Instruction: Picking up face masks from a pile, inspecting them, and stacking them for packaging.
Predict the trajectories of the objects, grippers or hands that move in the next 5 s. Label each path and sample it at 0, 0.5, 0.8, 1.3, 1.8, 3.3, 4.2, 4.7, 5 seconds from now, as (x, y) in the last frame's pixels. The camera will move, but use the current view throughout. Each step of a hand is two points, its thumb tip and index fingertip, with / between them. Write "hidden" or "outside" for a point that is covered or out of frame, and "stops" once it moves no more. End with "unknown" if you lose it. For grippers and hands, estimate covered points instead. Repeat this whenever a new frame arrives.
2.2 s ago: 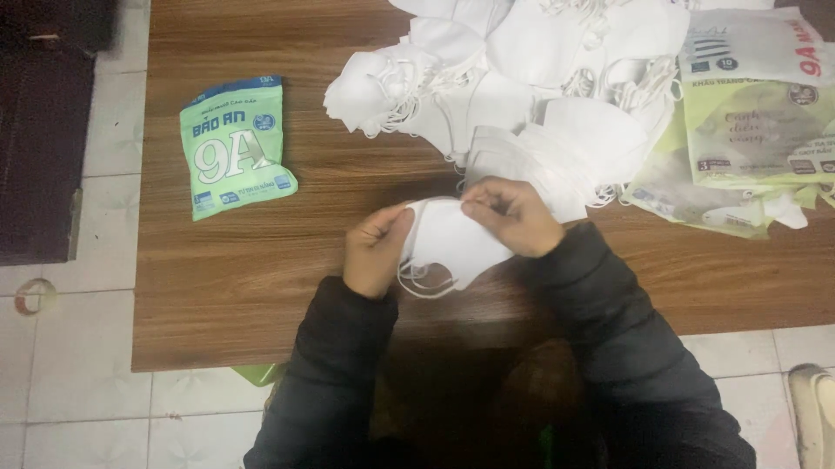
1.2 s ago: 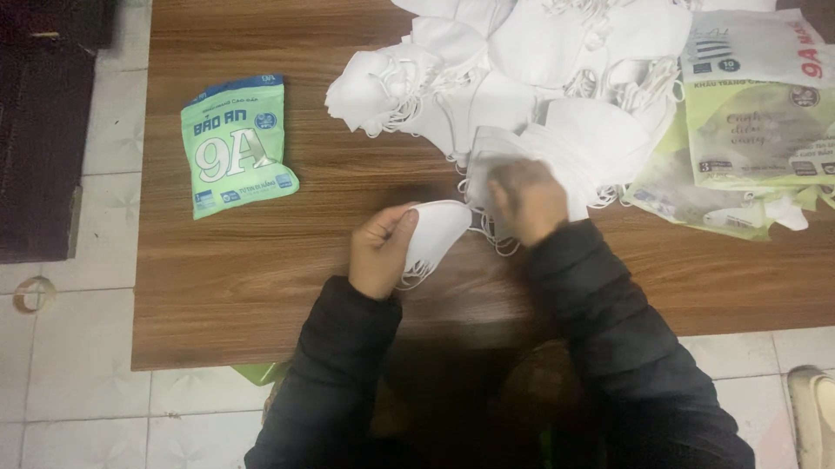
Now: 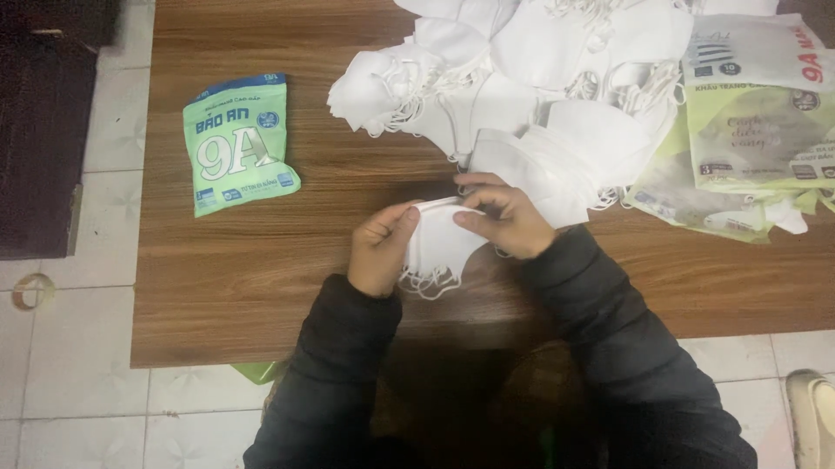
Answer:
white face mask: hidden hidden hidden (497, 171) (500, 177) (443, 234) hidden hidden hidden
left hand: (414, 209)/(420, 200) (415, 210)/(420, 199) (430, 218)/(429, 200) (423, 214)/(429, 200) (421, 214)/(427, 202) (415, 209)/(422, 193) (421, 214)/(423, 199) (417, 219)/(398, 177) (408, 217)/(423, 208)
right hand: (457, 220)/(462, 215) (446, 216)/(449, 213) (448, 210)/(451, 207) (508, 173)/(513, 153) (520, 171)/(516, 163) (447, 217)/(453, 214) (469, 184)/(476, 180) (499, 170)/(501, 129) (506, 162)/(504, 151)

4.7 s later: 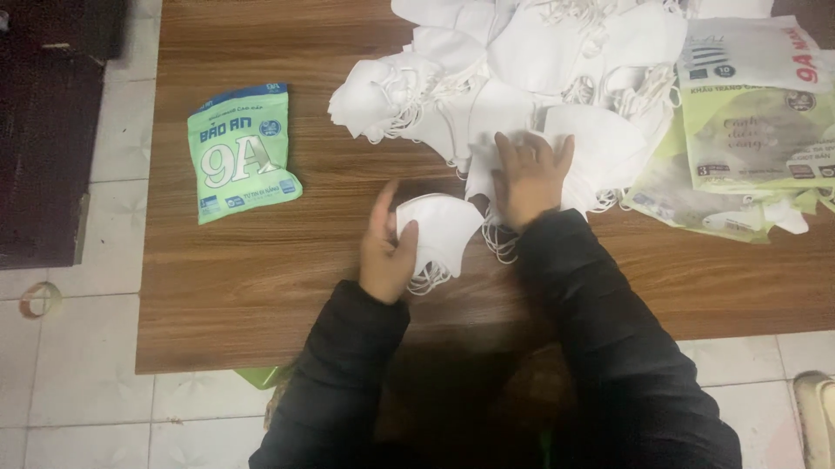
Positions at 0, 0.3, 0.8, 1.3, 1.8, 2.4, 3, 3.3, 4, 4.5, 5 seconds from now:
stack of white face masks: (438, 231) (431, 230) (444, 245) (441, 238) (440, 239) (433, 231) (446, 248) (448, 249) (446, 239) stops
white face mask: (496, 172) (493, 184) (463, 249) hidden hidden hidden hidden hidden hidden hidden hidden
white face mask: hidden hidden hidden hidden (525, 199) (475, 257) (466, 254) (464, 254) hidden hidden hidden
left hand: (415, 223)/(396, 182) (407, 221)/(421, 212) (437, 227)/(435, 216) (422, 220)/(422, 215) (420, 222)/(422, 217) (424, 222)/(430, 216) (433, 228)/(445, 226) (442, 232)/(449, 224) (427, 225)/(432, 219) stops
right hand: (496, 174)/(498, 135) (502, 166)/(500, 156) (462, 218)/(459, 204) (531, 187)/(532, 172) (535, 192)/(536, 177) (474, 233)/(471, 221) (462, 227)/(460, 217) (461, 229)/(458, 218) (536, 188)/(533, 174) (544, 182)/(539, 172) (538, 183)/(530, 179)

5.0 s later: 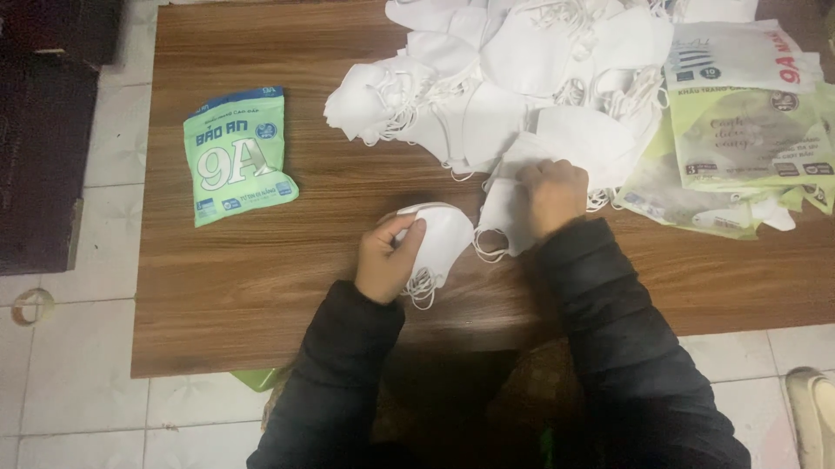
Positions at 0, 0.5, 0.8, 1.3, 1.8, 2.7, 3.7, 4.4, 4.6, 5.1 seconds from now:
white face mask: (514, 211) (510, 218) (510, 216) (512, 210) (511, 202) (510, 204) (462, 251) hidden hidden hidden
right hand: (532, 184)/(524, 180) (523, 197)/(518, 188) (522, 191)/(517, 188) (533, 184)/(524, 181) (535, 180)/(524, 173) (529, 189)/(525, 182) (460, 223)/(458, 216) (465, 201)/(466, 193) (520, 186)/(529, 170) (527, 175)/(530, 167)

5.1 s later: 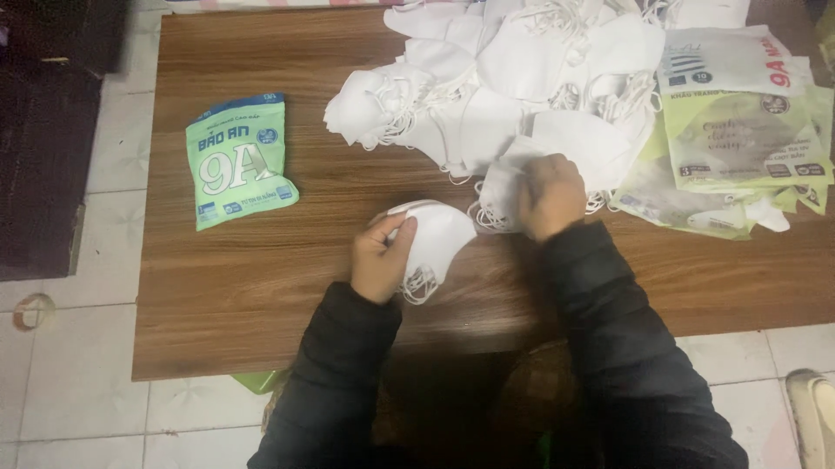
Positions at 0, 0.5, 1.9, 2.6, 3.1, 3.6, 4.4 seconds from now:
white face mask: (510, 190) (465, 243) hidden hidden hidden hidden hidden
white face mask: hidden hidden (517, 191) (509, 185) (464, 248) (461, 251) hidden
left hand: (411, 222)/(416, 217) (417, 224)/(422, 217) (423, 231)/(426, 223) (411, 222)/(412, 216) (420, 228)/(421, 221) stops
right hand: (521, 178)/(524, 170) (463, 216)/(461, 207) (530, 188)/(532, 171) (525, 167)/(525, 161) (463, 219)/(461, 204) (457, 224)/(455, 210) (533, 184)/(533, 173)

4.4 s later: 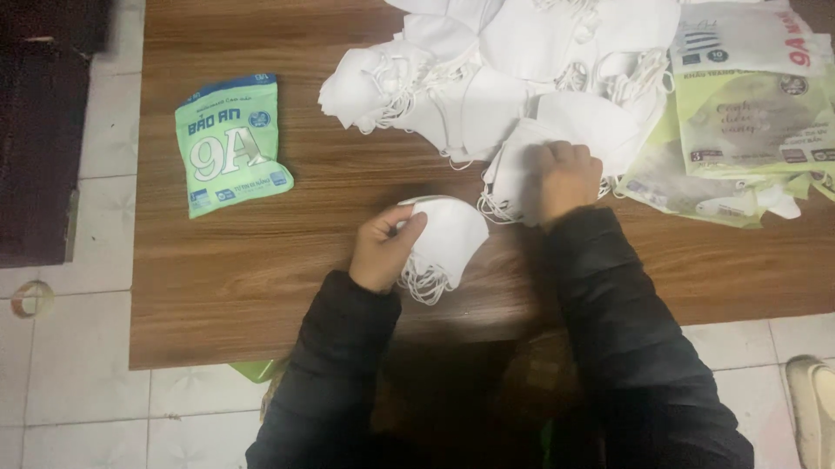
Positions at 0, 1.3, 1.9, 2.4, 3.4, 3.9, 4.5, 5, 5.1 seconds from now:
stack of white face masks: (445, 236) (431, 238) (445, 244) (450, 240) (441, 233) (437, 234) (433, 227) (420, 225) (425, 232)
white face mask: (522, 176) (462, 237) (464, 246) hidden hidden hidden hidden hidden hidden
white face mask: hidden hidden hidden hidden hidden hidden (526, 176) (482, 233) (470, 242)
left hand: (425, 220)/(426, 212) (420, 211)/(424, 206) (435, 217)/(440, 210) (431, 215)/(436, 209) (406, 210)/(410, 197) (415, 228)/(424, 213) (409, 224)/(416, 206) (409, 211)/(415, 207) (425, 219)/(429, 212)
right hand: (537, 170)/(538, 159) (461, 212)/(460, 218) (458, 225)/(458, 225) (452, 252)/(449, 230) (451, 214)/(471, 158) (452, 213)/(450, 203) (546, 173)/(545, 162) (484, 205)/(480, 206) (469, 215)/(465, 212)

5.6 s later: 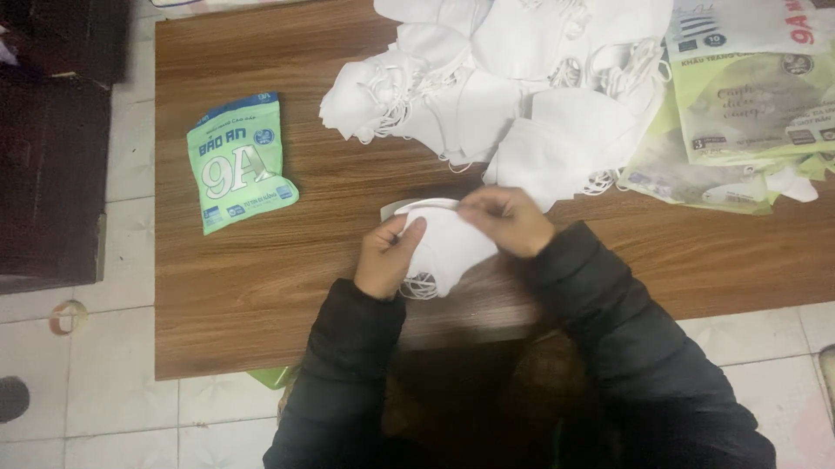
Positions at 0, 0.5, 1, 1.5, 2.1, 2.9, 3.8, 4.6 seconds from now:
stack of white face masks: (445, 242) (445, 240) (438, 233) (422, 230) (442, 240) (446, 235) (434, 230) (440, 238)
white face mask: hidden (524, 171) (516, 175) (473, 234) (464, 245) hidden hidden hidden
white face mask: hidden hidden hidden hidden hidden (518, 166) (521, 163) (460, 245)
left hand: (426, 219)/(429, 216) (423, 217)/(429, 215) (414, 213)/(420, 213) (412, 210)/(422, 209) (426, 217)/(435, 213) (419, 212)/(430, 212) (413, 212)/(424, 212) (426, 217)/(437, 213)
right hand: (456, 213)/(454, 206) (551, 165)/(550, 150) (534, 160)/(537, 155) (480, 205)/(479, 202) (461, 220)/(461, 211) (531, 171)/(537, 151) (537, 152)/(534, 148) (459, 217)/(457, 217)

